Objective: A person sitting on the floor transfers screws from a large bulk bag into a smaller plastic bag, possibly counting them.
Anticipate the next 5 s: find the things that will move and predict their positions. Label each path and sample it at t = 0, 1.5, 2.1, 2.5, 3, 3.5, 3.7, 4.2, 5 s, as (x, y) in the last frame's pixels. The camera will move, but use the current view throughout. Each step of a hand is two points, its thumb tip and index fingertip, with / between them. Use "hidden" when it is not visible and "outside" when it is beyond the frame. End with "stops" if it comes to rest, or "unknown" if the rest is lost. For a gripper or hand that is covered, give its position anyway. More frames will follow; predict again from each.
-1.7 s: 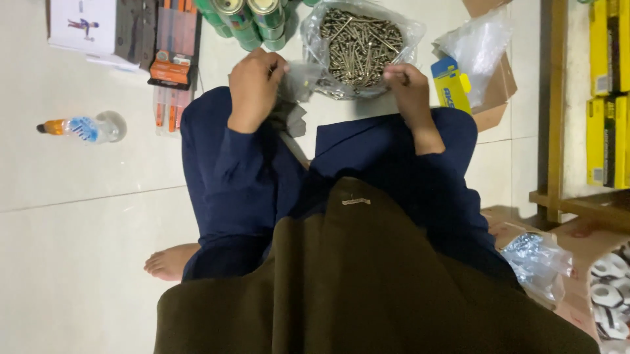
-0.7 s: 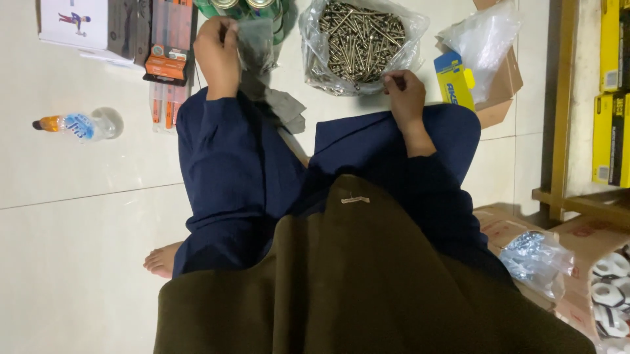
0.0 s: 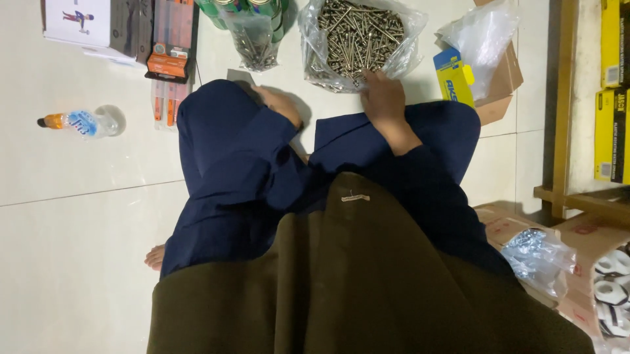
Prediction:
small clear plastic bag: hidden (495, 45) (361, 92) (351, 90) (353, 94) (353, 86) (353, 85) (344, 82) (353, 87)
left hand: (267, 92)/(253, 85) (340, 100)/(342, 90) (348, 77)/(350, 68) (335, 76)/(337, 67) (348, 88)/(341, 84) (335, 87)/(330, 87) (333, 85)/(328, 85) (335, 91)/(329, 89) (340, 86)/(335, 81)
right hand: (362, 93)/(365, 73) (521, 43)/(521, 38) (389, 66)/(387, 61) (365, 92)/(370, 83) (365, 93)/(371, 93) (368, 93)/(373, 77) (372, 51)/(375, 46) (349, 62)/(354, 61) (394, 42)/(393, 38)

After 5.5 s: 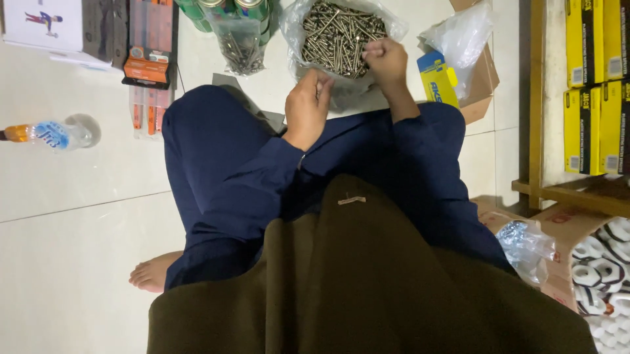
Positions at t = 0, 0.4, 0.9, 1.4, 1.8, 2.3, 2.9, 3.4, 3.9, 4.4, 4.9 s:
right hand: (368, 55)/(367, 48) (357, 50)/(360, 39) (359, 76)/(355, 69) (350, 58)/(348, 51) (331, 65)/(339, 68) (372, 46)/(374, 42) (349, 55)/(350, 56) (346, 55)/(351, 60) (380, 43)/(378, 42) (363, 56)/(369, 59) (359, 71)/(364, 64)

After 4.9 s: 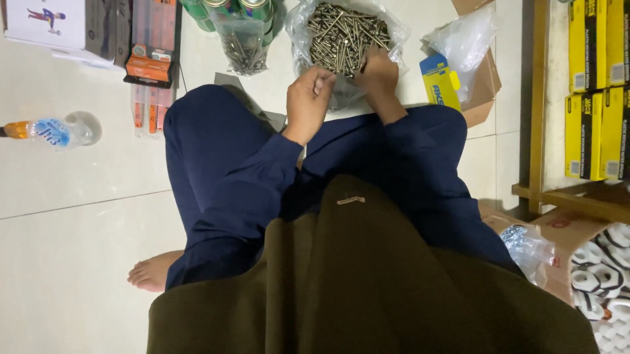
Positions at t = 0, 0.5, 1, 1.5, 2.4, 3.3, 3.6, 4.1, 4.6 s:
right hand: (361, 73)/(365, 66) (378, 41)/(376, 26) (343, 89)/(341, 78) (341, 54)/(349, 60) (353, 83)/(351, 78) (341, 30)/outside (348, 56)/(337, 41) (364, 59)/(362, 52) (356, 62)/(352, 54)

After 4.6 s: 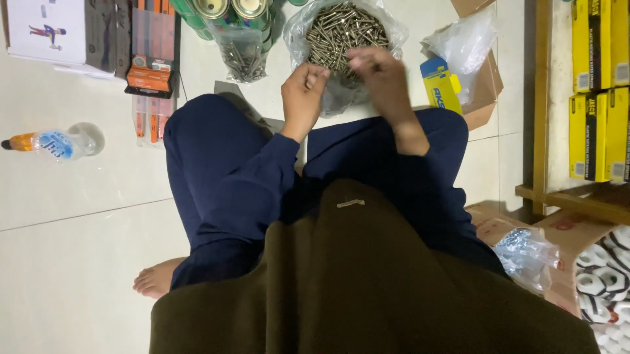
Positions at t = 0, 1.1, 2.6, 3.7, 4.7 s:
right hand: (353, 63)/(349, 56) (366, 59)/(362, 48) (349, 77)/(351, 68) (364, 55)/(369, 45) (344, 77)/(351, 77)

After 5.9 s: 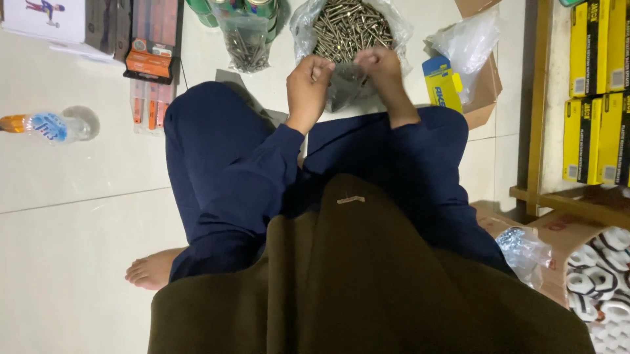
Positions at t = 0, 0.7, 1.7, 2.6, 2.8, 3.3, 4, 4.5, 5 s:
right hand: (361, 63)/(355, 59) (382, 37)/(378, 34) (370, 32)/(369, 30) (342, 64)/(354, 68) (355, 52)/(357, 55) (354, 62)/(353, 58) (342, 75)/(345, 74) (381, 42)/(378, 39) (368, 64)/(371, 59)

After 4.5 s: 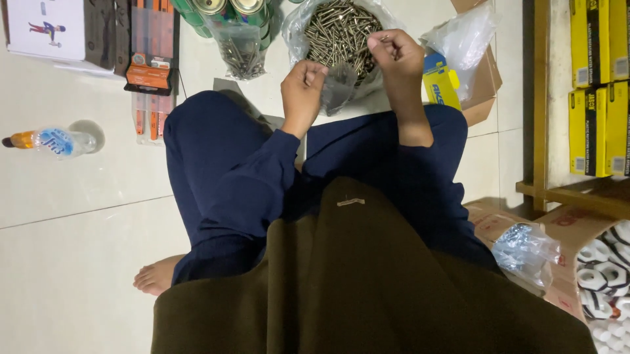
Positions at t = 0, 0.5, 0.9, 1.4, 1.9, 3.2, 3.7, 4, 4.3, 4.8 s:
right hand: (371, 43)/(368, 40) (362, 65)/(365, 59) (356, 68)/(355, 62) (390, 38)/(389, 31) (365, 58)/(356, 55) (344, 69)/(334, 55) (344, 62)/(348, 55) (357, 54)/(351, 50) (372, 48)/(367, 43) (356, 42)/(353, 36)

